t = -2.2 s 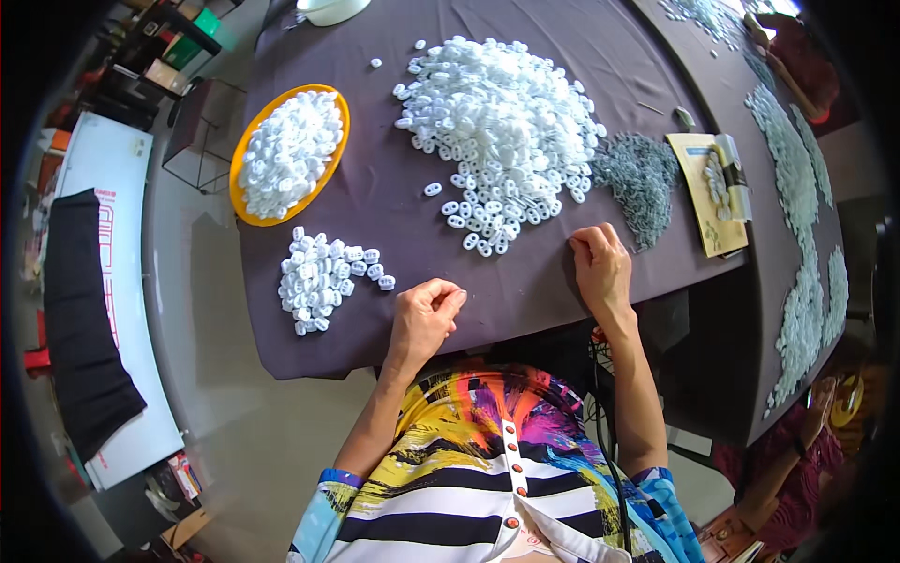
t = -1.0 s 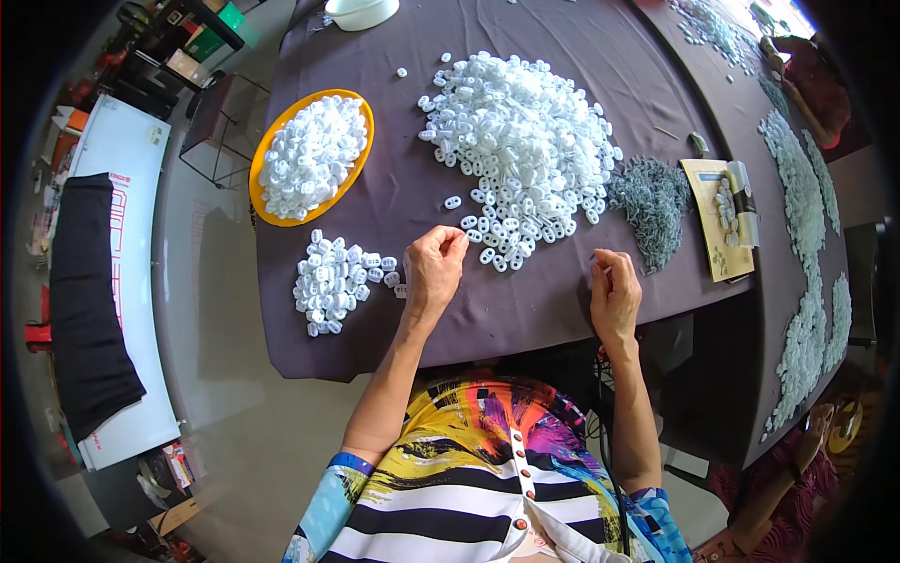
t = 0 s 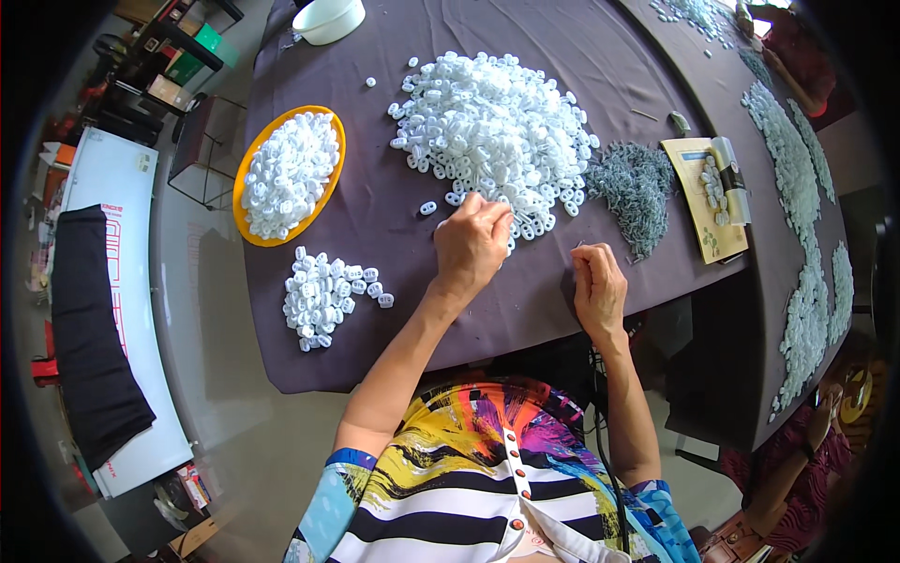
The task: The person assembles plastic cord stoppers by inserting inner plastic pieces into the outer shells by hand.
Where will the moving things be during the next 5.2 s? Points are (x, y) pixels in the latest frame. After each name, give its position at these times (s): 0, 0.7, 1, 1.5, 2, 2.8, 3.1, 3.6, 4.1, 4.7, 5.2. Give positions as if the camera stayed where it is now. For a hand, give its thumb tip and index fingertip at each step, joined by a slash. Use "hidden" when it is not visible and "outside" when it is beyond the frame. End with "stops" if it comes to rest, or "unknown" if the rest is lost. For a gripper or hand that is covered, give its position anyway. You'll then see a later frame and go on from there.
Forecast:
small gray metal spring: (579, 245) (579, 244) (579, 246) hidden hidden (510, 291) (510, 290) (510, 291) (506, 289) (508, 287) (506, 278)
left hand: (507, 216)/(506, 209) (481, 213)/(479, 207) (488, 201)/(487, 194) (491, 209)/(485, 207) (496, 285)/(499, 273) (502, 288)/(504, 280) (503, 288)/(506, 282) (507, 287)/(508, 283) (501, 287)/(503, 279) (504, 285)/(508, 280) (497, 276)/(500, 269)
right hand: (585, 257)/(582, 253) (582, 258)/(579, 253) (579, 258)/(577, 253) (584, 257)/(581, 253) (524, 286)/(522, 283) (519, 293)/(519, 288) (520, 291)/(520, 288) (519, 292)/(519, 288) (514, 293)/(515, 283) (516, 291)/(515, 288) (522, 257)/(522, 243)

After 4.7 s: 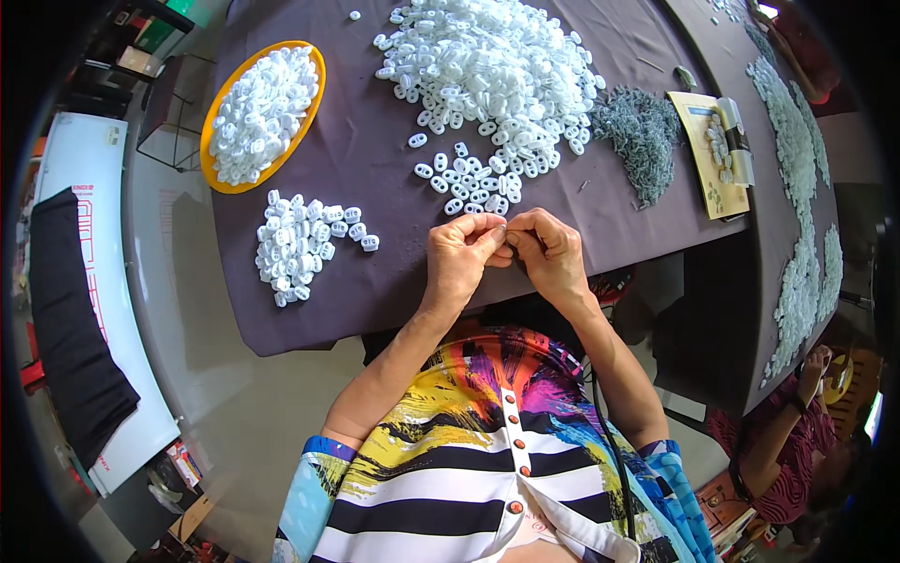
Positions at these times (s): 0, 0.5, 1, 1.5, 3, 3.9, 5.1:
white oval cord stopper shell: (513, 196) (513, 187) (544, 202) (539, 210) (530, 210) (524, 215) (527, 217)
right hand: (515, 234)/(515, 230) (522, 198)/(522, 182) (547, 208)/(544, 192) (544, 211)/(546, 205) (536, 214)/(532, 202) (534, 216)/(532, 207) (528, 219)/(527, 206)

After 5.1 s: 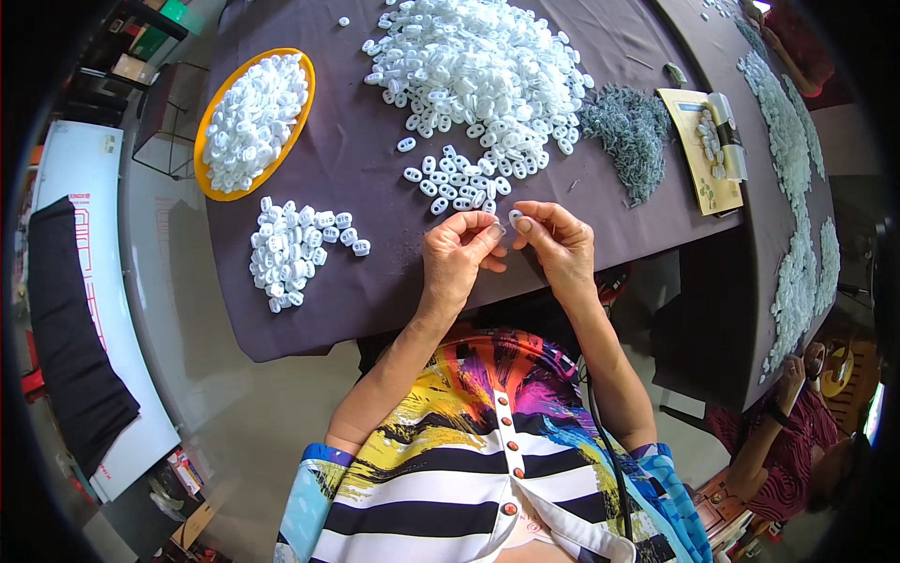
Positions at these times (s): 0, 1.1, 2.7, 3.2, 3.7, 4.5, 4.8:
white oval cord stopper shell: (516, 218) (512, 226) (512, 229) (511, 236) stops
left hand: (498, 226)/(497, 221) (506, 227)/(505, 224) (500, 218)/(510, 220) (500, 222)/(508, 230) (501, 225)/(509, 234) (497, 238)/(499, 243) (500, 237)/(503, 246)
right hand: (518, 220)/(516, 207) (513, 227)/(512, 216) (504, 243)/(505, 212) (502, 248)/(504, 221) (503, 247)/(504, 221) (502, 254)/(503, 230) (503, 252)/(503, 228)

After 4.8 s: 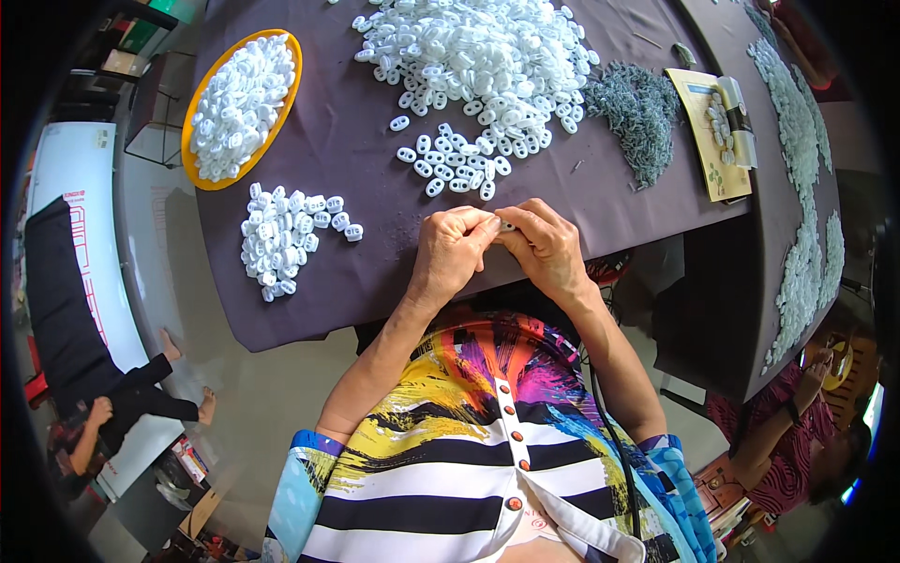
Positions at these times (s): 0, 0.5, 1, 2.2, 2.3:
white oval cord stopper shell: (506, 225) (455, 236) hidden hidden hidden
left hand: (498, 220)/(501, 229) (449, 233)/(447, 237) (331, 230)/(330, 229) (435, 208)/(433, 202) (432, 200)/(430, 195)
right hand: (502, 235)/(502, 211) (511, 227)/(506, 212) (512, 216)/(507, 209) (581, 172)/(585, 169) (580, 174)/(584, 171)

